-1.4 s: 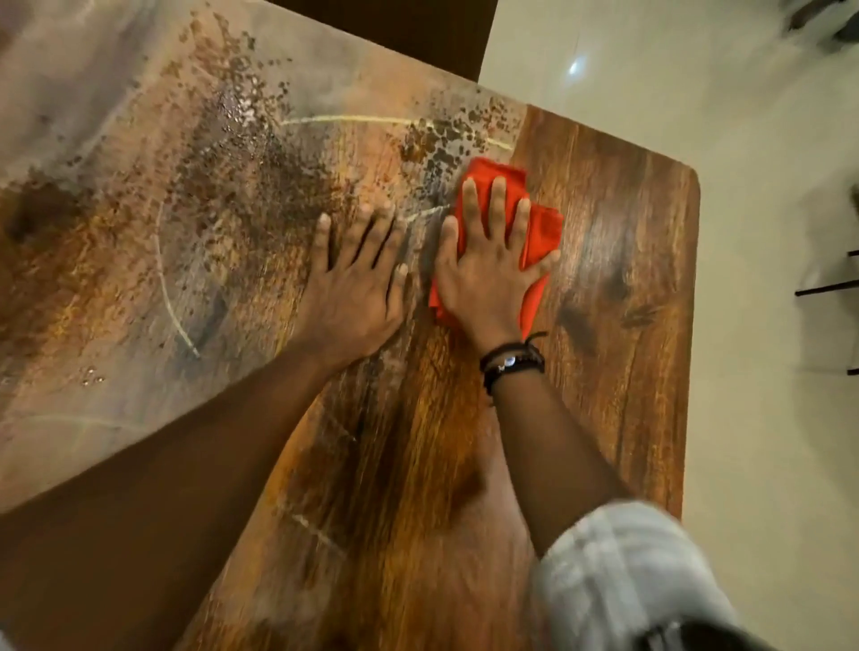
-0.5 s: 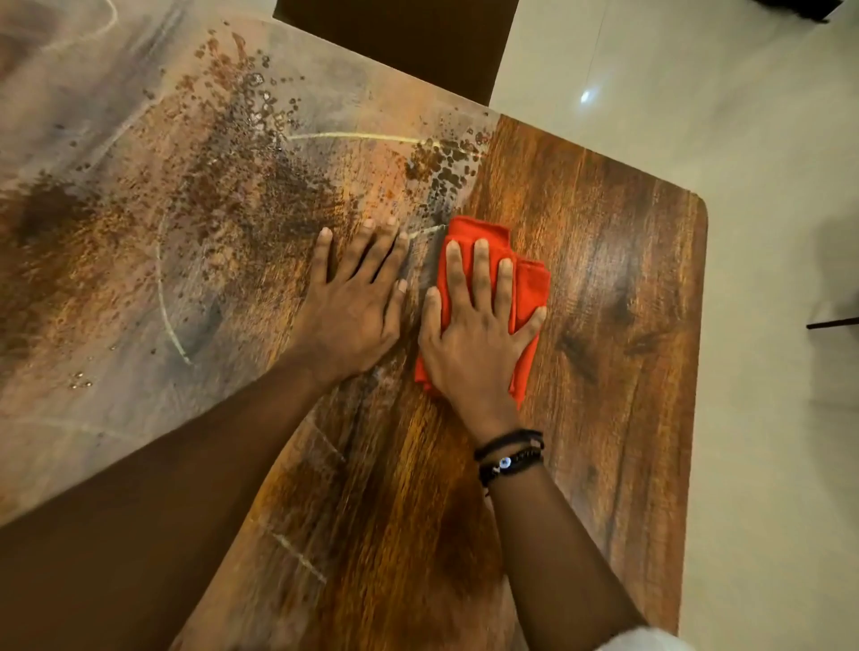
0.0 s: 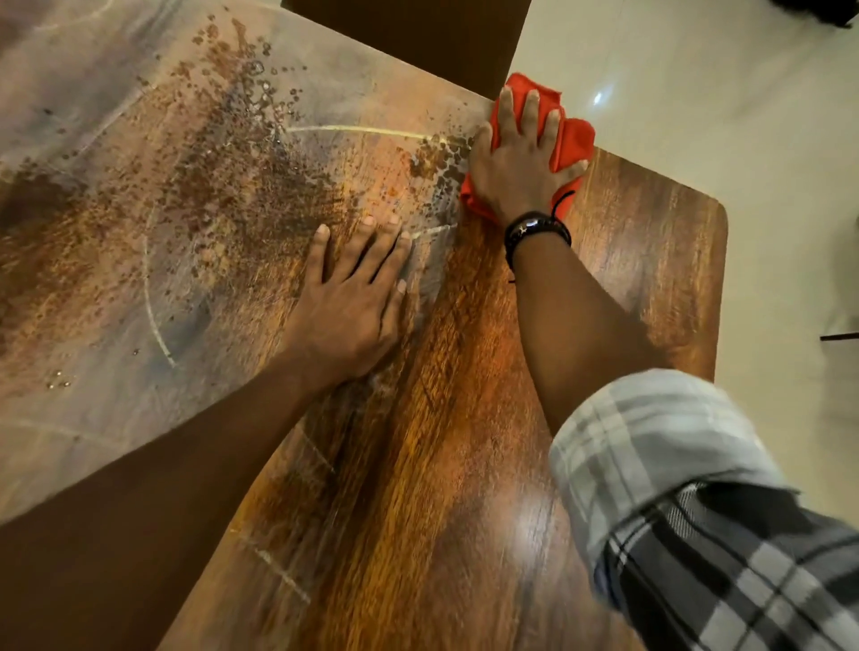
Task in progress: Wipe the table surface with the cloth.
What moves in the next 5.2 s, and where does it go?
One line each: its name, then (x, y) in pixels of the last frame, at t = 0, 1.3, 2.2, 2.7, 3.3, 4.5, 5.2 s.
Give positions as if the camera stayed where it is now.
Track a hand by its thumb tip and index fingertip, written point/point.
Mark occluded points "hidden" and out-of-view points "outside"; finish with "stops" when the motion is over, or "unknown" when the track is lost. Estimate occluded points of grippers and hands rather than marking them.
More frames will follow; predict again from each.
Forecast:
red cloth: (529, 150) (491, 212) (510, 148) (436, 399) (511, 175) (412, 423) outside
left hand: (400, 284)/(401, 232) (396, 284)/(398, 233) (395, 289)/(401, 234) (397, 288)/(400, 238) (394, 287)/(401, 235) (268, 497)/(293, 426) (252, 505)/(284, 433)
right hand: (487, 128)/(510, 91) (443, 197)/(467, 151) (470, 127)/(494, 91) (389, 383)/(414, 331) (478, 145)/(498, 114) (365, 395)/(398, 344) outside

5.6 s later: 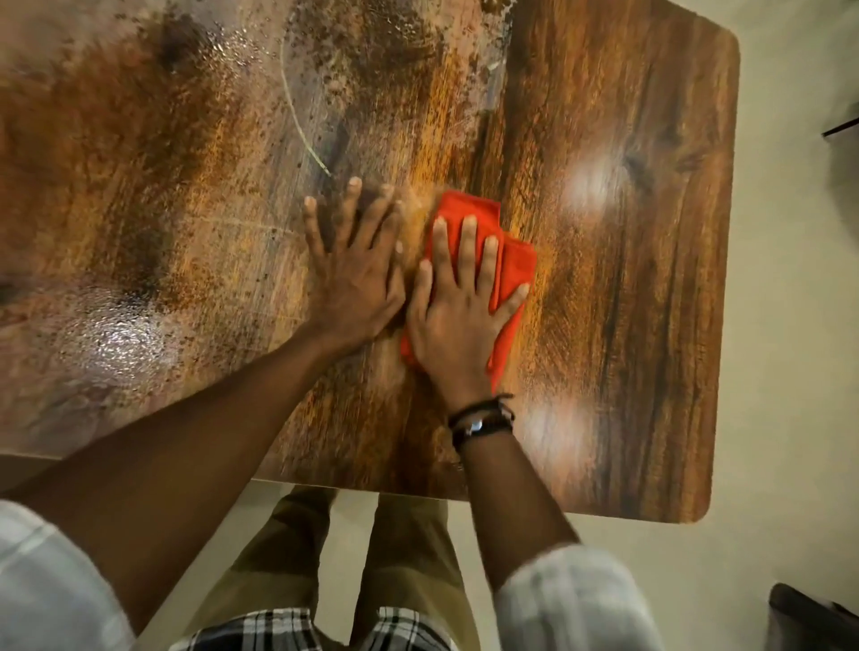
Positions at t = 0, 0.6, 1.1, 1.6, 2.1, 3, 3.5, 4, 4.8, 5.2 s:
red cloth: (470, 287) (425, 403) (477, 239) (460, 269) (501, 84) (496, 111) outside (456, 79) outside (432, 105)
left hand: (403, 250)/(395, 202) (381, 238)/(382, 199) (388, 244)/(391, 203) (403, 148)/(398, 147) (420, 92)/(408, 48) (417, 86)/(396, 38) (416, 89)/(397, 40) (388, 74)/(385, 44) (356, 94)/(353, 51) (357, 88)/(354, 46)
right hand: (428, 271)/(447, 226) (368, 400)/(392, 349) (437, 219)/(459, 177) (407, 262)/(427, 214) (462, 65)/(481, 20) (454, 97)/(473, 50) outside (413, 59)/(440, 13) outside (388, 98)/(413, 50)

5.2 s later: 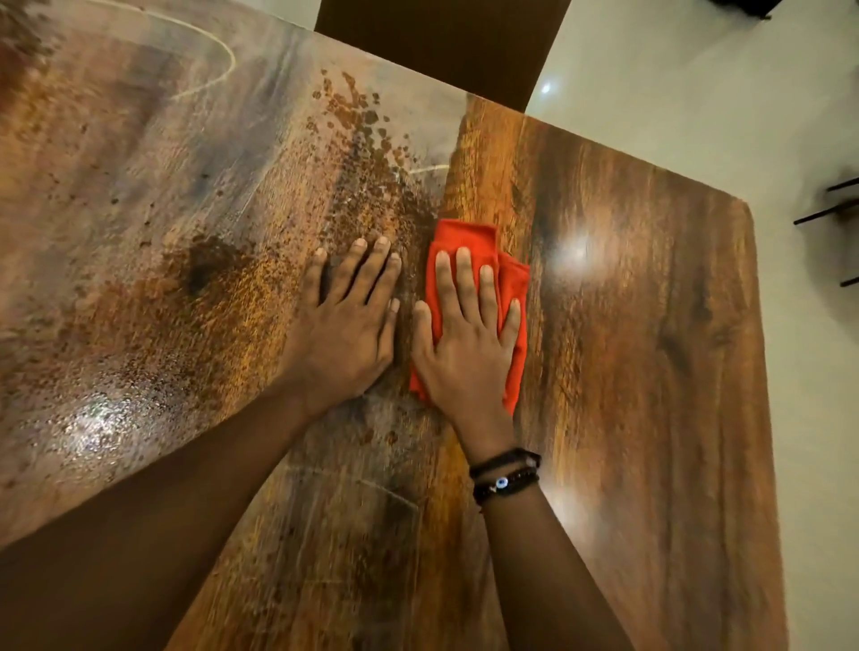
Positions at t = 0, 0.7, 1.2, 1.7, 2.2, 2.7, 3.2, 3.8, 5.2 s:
red cloth: (470, 314) (483, 164) (445, 477) (477, 259) (426, 580) (450, 348) (416, 554) (451, 373) (363, 644)
left hand: (393, 304)/(388, 254) (394, 304)/(390, 255) (391, 305)/(388, 257) (391, 305)/(388, 257) (362, 367)/(365, 323) (334, 435)/(343, 374) (332, 437)/(341, 374) (332, 436)/(343, 373) (283, 400)/(280, 335)
right hand: (424, 309)/(449, 259) (445, 153)/(467, 116) (396, 465)/(419, 409) (438, 241)/(464, 200) (365, 571)/(398, 504) (404, 328)/(433, 284) (362, 541)/(396, 477) (409, 352)/(440, 307) (298, 630)/(340, 559)

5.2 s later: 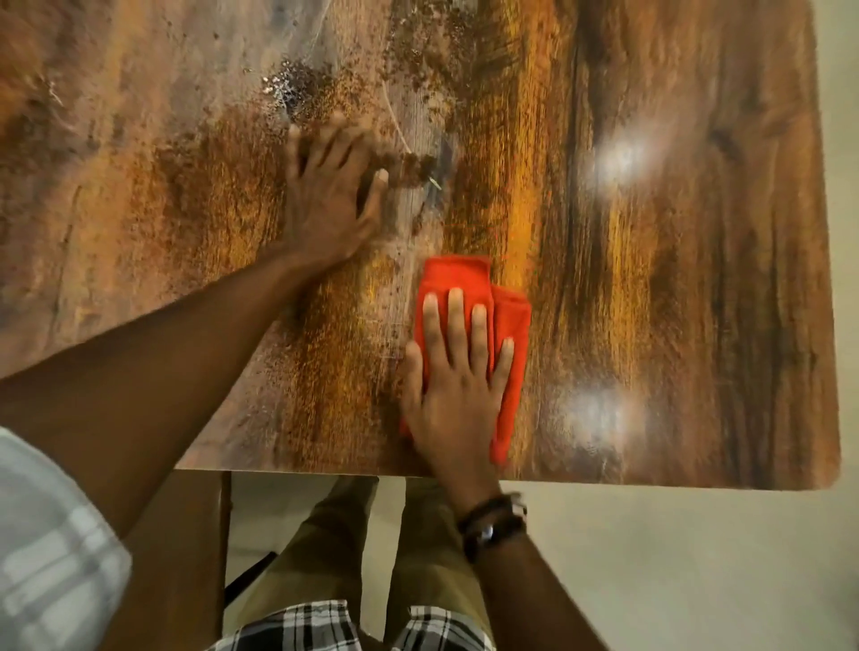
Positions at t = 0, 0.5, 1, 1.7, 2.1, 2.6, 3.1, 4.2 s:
red cloth: (466, 360) (458, 250) (445, 291) (453, 100) (438, 160) (456, 118) outside outside
left hand: (381, 175)/(367, 132) (374, 172)/(368, 128) (372, 170)/(368, 127) (371, 164)/(362, 120) (356, 159)/(362, 120) (372, 50)/(359, 13) (373, 43)/(363, 7) (372, 43)/(362, 6)
right hand: (415, 352)/(440, 301) (414, 236)/(435, 191) (393, 289)/(414, 239) (411, 82)/(434, 42) (390, 155)/(409, 105) (414, 108)/(428, 60) outside outside

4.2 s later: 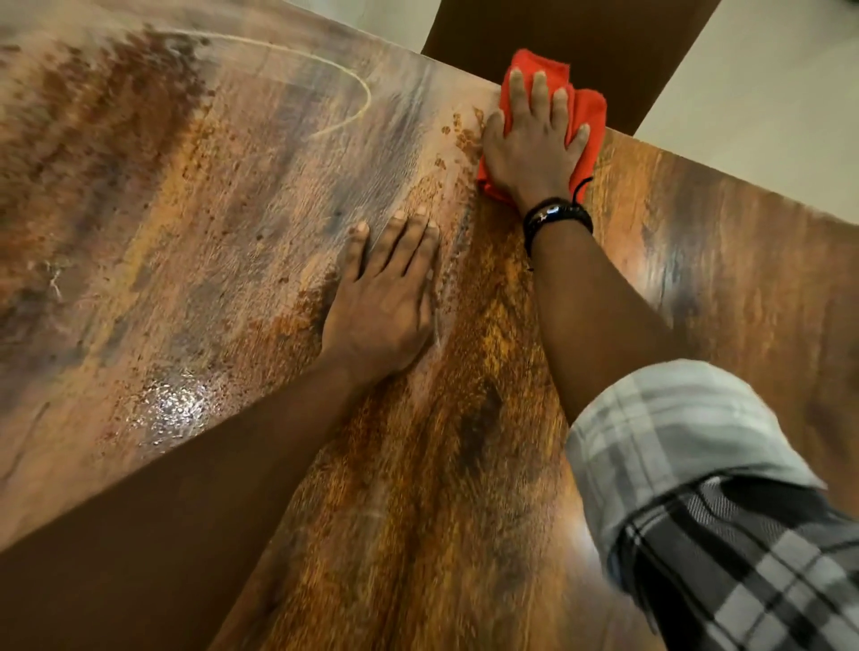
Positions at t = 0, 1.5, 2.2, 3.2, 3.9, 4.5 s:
red cloth: (544, 132) (436, 484) (477, 318) (453, 387) (357, 604) outside
left hand: (432, 275)/(428, 223) (340, 405)/(353, 349) (330, 428)/(342, 364) (330, 431)/(342, 365) (242, 530)/(264, 459) (239, 520)/(266, 456)
right hand: (497, 113)/(522, 74) (375, 470)/(404, 411) (429, 302)/(459, 256) (400, 372)/(435, 320) (297, 576)/(333, 508) outside

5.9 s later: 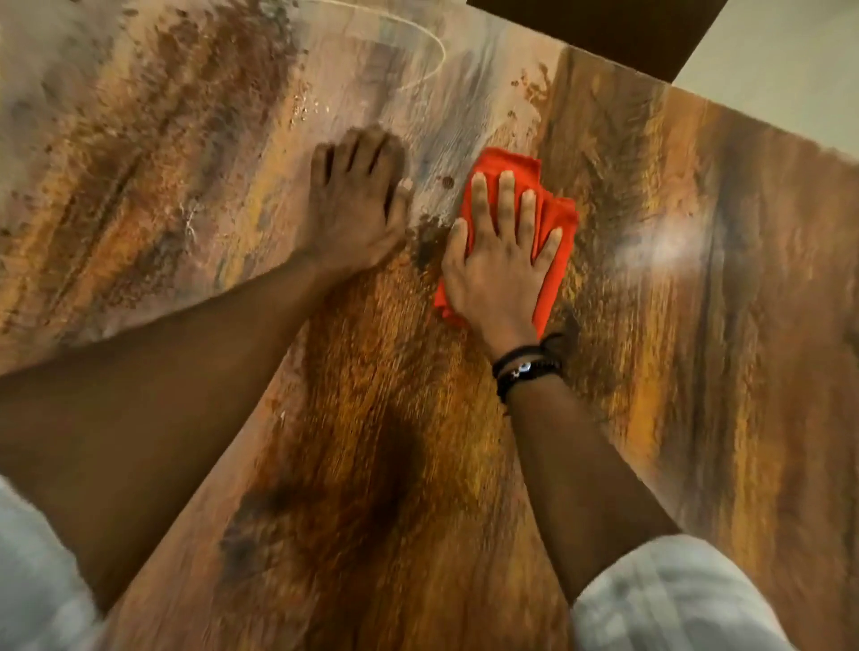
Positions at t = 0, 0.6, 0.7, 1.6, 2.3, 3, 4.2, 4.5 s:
red cloth: (506, 244) (506, 185) (490, 236) (478, 115) (491, 52) (417, 269) (380, 338) (395, 308)
left hand: (401, 184)/(387, 145) (403, 180)/(394, 141) (402, 181)/(394, 141) (400, 182)/(393, 139) (398, 191)/(395, 138) (319, 283)/(325, 234) (258, 362)/(269, 319) (256, 362)/(269, 321)
right hand: (463, 230)/(485, 181) (460, 172)/(480, 124) (439, 227)/(458, 176) (432, 96)/(455, 49) (451, 30)/outside (371, 242)/(399, 191) (333, 310)/(368, 259) (343, 289)/(378, 241)

